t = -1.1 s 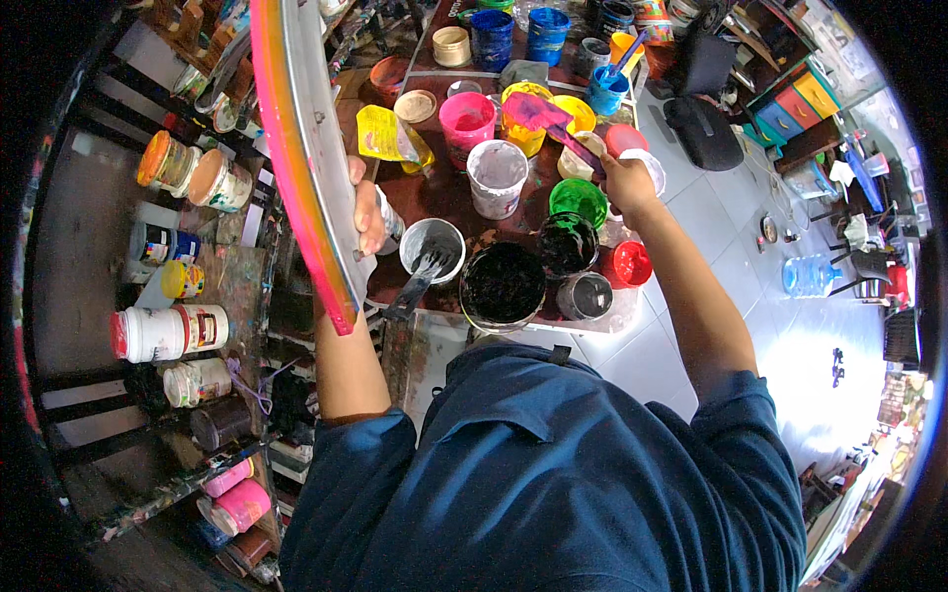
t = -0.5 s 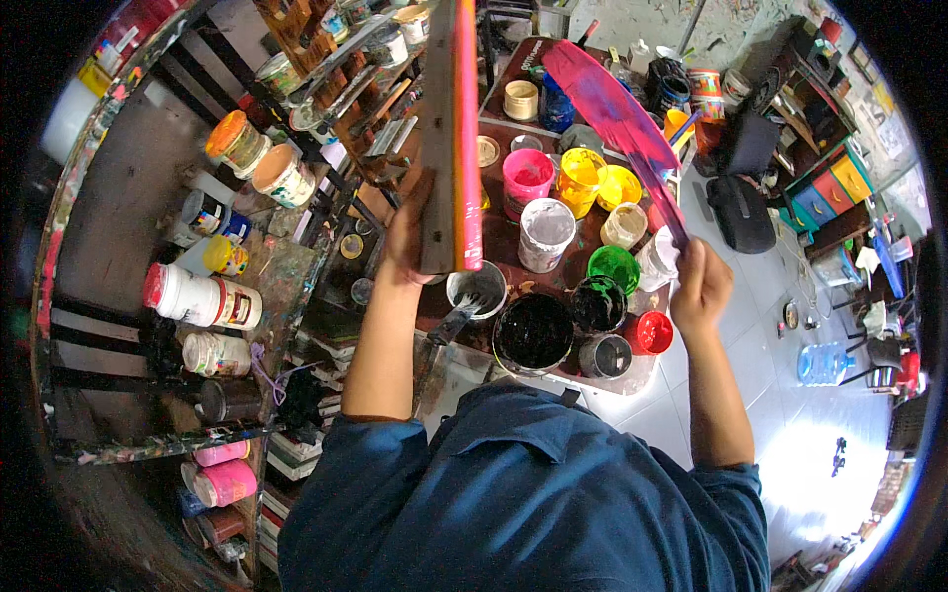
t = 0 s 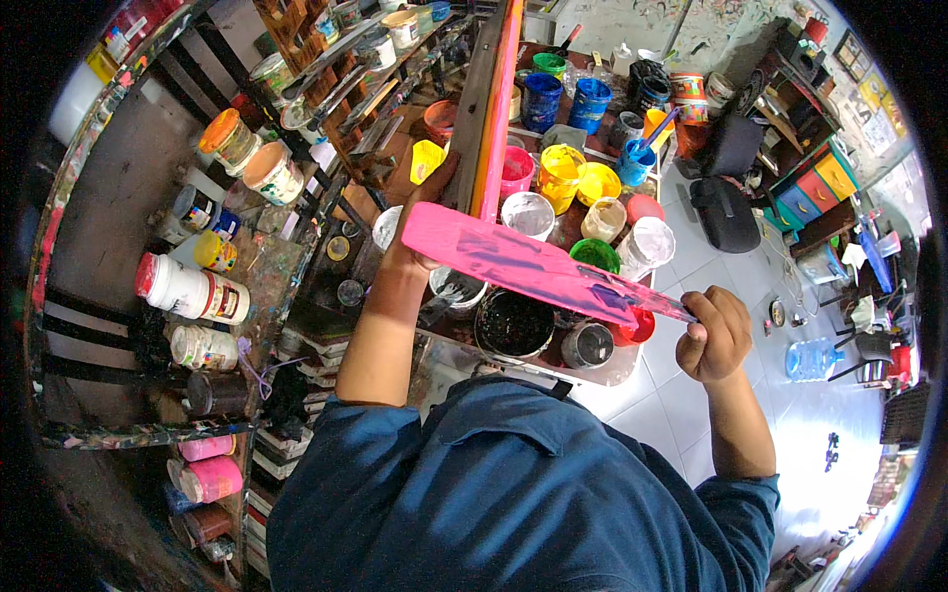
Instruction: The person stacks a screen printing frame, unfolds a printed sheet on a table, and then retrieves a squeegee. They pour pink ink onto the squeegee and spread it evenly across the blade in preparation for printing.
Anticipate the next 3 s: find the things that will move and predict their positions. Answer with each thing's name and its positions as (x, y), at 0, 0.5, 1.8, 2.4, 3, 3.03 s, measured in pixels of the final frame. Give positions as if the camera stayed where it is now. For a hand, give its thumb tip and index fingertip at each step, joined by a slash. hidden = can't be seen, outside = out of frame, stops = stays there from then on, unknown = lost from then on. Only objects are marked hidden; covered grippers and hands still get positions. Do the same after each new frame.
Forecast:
long squeegee with orange blade: (486, 126) (507, 133) (529, 132) (522, 138) (475, 154) (473, 153)
pink ink-covered spatula: (563, 278) (561, 291) (577, 246) (647, 119) outside outside
left hand: (437, 157)/(478, 151) (454, 158)/(484, 180) (458, 189)/(497, 179) (445, 213)/(481, 228) (406, 242)/(441, 255) (401, 241)/(436, 253)
right hand: (682, 318)/(689, 295) (691, 332)/(694, 305) (699, 292)/(713, 264) (758, 212)/(772, 193) (743, 79)/(747, 70) (736, 70)/(740, 64)

